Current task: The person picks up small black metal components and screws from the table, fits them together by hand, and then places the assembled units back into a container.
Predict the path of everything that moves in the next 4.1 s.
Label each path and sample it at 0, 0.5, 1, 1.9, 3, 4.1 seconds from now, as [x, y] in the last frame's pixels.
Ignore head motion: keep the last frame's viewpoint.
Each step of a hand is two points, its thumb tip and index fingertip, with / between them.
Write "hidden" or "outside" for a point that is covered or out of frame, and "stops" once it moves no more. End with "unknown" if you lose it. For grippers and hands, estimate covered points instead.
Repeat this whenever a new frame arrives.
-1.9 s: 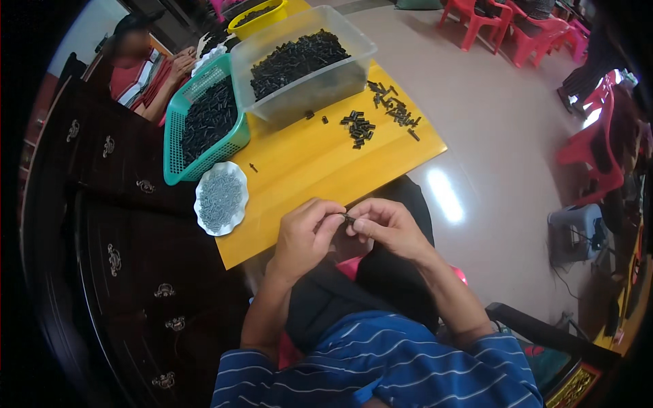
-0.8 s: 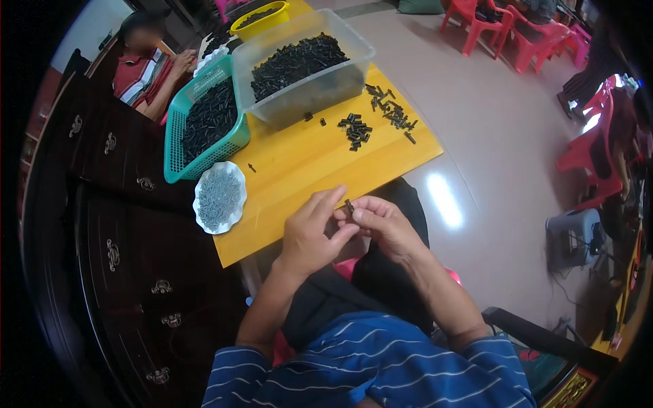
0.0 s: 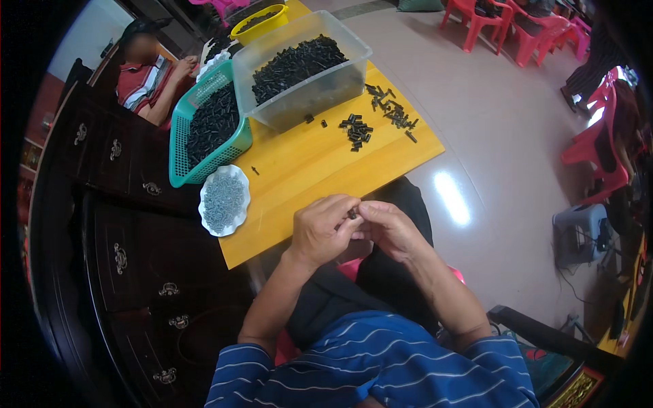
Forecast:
left hand: [358, 215]/[356, 203] [353, 227]/[353, 209] [213, 140]/[203, 122] [355, 153]/[355, 148] [367, 198]/[371, 187] [341, 135]/[341, 127]
right hand: [365, 202]/[348, 209] [357, 215]/[351, 225] [345, 228]/[345, 233] [346, 231]/[346, 233] [373, 192]/[366, 191] [375, 191]/[370, 191]

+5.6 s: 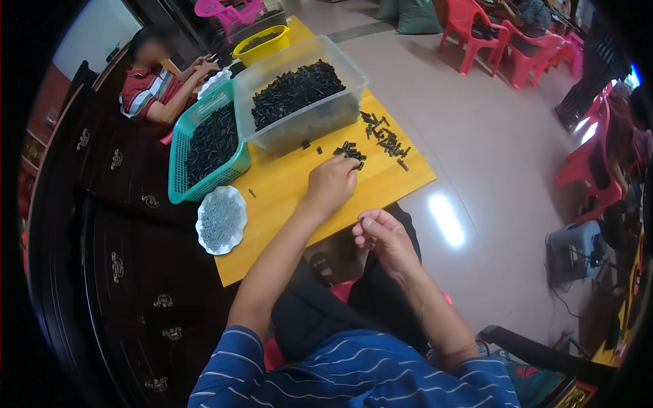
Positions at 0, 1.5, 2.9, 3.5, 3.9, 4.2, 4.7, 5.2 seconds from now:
black tubular sleeve: [361, 219] hidden [345, 220] [349, 219] [340, 225] [337, 230] [338, 232] hidden
left hand: [353, 169]/[355, 162] [341, 231]/[344, 225] [343, 232]/[342, 226] [320, 227]/[323, 224] [322, 223]/[322, 220] [325, 228]/[324, 223] [329, 230]/[327, 229] [330, 244]/[331, 237]
right hand: [366, 217]/[361, 216] [348, 223]/[342, 231] [354, 216]/[343, 218] [361, 215]/[349, 215] [350, 222]/[341, 220] [347, 226]/[339, 225] [343, 230]/[340, 230] [338, 240]/[335, 243]

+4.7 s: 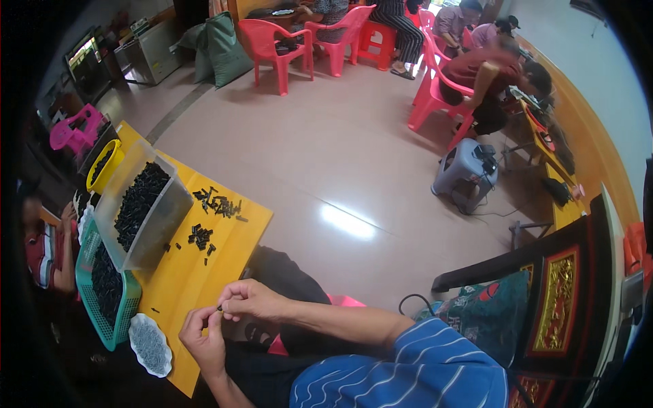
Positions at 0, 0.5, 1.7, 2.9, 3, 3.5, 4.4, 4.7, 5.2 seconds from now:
left hand: [212, 310]/[211, 310] [221, 320]/[216, 314] [215, 298]/[222, 299] [214, 296]/[219, 295] [213, 296]/[217, 293] [232, 307]/[219, 287] [233, 304]/[226, 292] [233, 320]/[226, 308] [129, 291]/[119, 282]
right hand: [224, 303]/[223, 304] [225, 313]/[226, 317] [229, 300]/[226, 308] [230, 300]/[227, 311] [230, 300]/[226, 310] [230, 294]/[223, 301] [232, 290]/[228, 302] [233, 306]/[237, 316] [234, 314]/[238, 322]

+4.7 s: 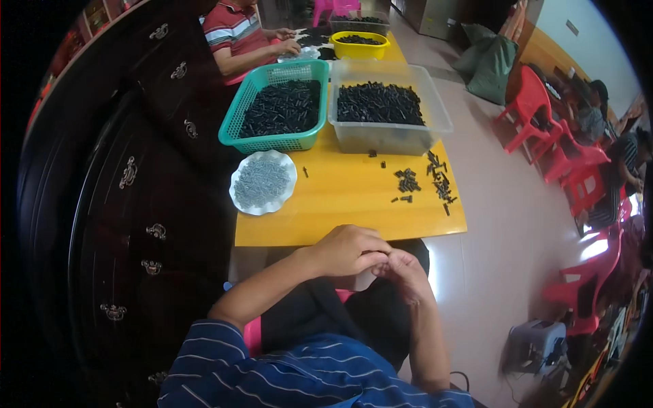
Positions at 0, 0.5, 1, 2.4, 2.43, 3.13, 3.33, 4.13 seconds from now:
short black sleeve: [383, 164] [383, 164] hidden [402, 231] [403, 231] [413, 229] [408, 230] [398, 224]
left hand: [383, 260]/[389, 247] [315, 138]/[314, 123] [389, 168]/[386, 157] [400, 200]/[403, 189] [401, 200]/[403, 188] [394, 196]/[395, 193] [395, 182]/[397, 179] [396, 178]/[398, 175]
right hand: [394, 252]/[378, 257] [383, 255]/[373, 261] [383, 257]/[374, 263] [403, 231]/[403, 232] [404, 230]/[404, 231] [418, 228]/[415, 229] [415, 229]/[413, 229] [412, 225]/[407, 226]

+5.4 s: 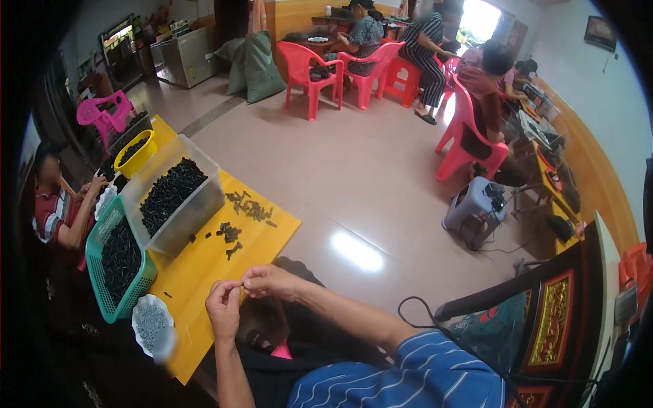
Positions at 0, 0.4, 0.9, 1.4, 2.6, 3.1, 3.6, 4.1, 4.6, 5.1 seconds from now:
short black sleeve: [243, 285] hidden hidden hidden [253, 271] [248, 278] [249, 282] [237, 287] stops
small black stepped pin: [229, 257] [229, 257] [229, 257] hidden hidden [242, 279] hidden hidden hidden hidden
small black sleeve: [240, 286] [241, 285] hidden hidden [228, 251] stops
left hand: [235, 285]/[238, 283] [235, 287]/[237, 286] [242, 286]/[240, 283] [237, 275]/[233, 270] [223, 266]/[223, 262] [238, 280]/[238, 275] [239, 281]/[239, 278] [231, 284]/[233, 280] [243, 284]/[237, 265] [243, 287]/[242, 275]
right hand: [246, 279]/[244, 281] [244, 284]/[243, 287] [246, 286]/[244, 288] [259, 277]/[255, 277] [257, 267]/[254, 268] [252, 272]/[251, 274] [253, 275]/[252, 279] [241, 282]/[240, 289] [242, 276]/[243, 280] [243, 280]/[244, 284]

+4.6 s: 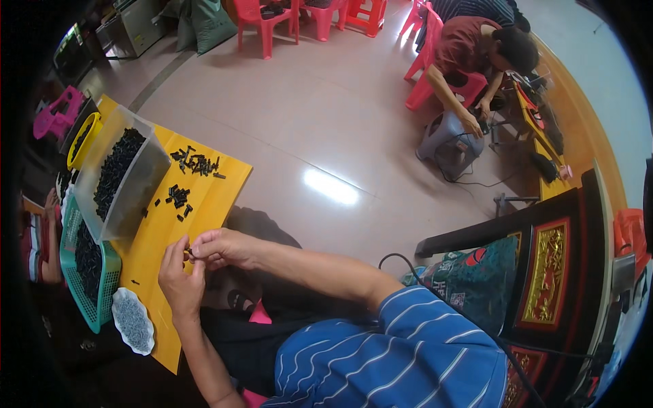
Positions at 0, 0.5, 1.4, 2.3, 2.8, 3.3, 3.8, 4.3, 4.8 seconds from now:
left hand: [197, 254]/[186, 235] [198, 257]/[194, 244] [198, 255]/[193, 240] [202, 261]/[197, 256] [95, 267]/[88, 261] [159, 235]/[147, 223] [155, 213]/[155, 214] [176, 236]/[177, 234] [184, 231]/[185, 227]
right hand: [193, 246]/[196, 249] [197, 249]/[199, 253] [194, 248]/[198, 252] [206, 250]/[209, 257] [203, 263]/[206, 268] [206, 261]/[207, 265] [210, 262]/[214, 265] [213, 250]/[219, 256] [201, 235]/[200, 248]

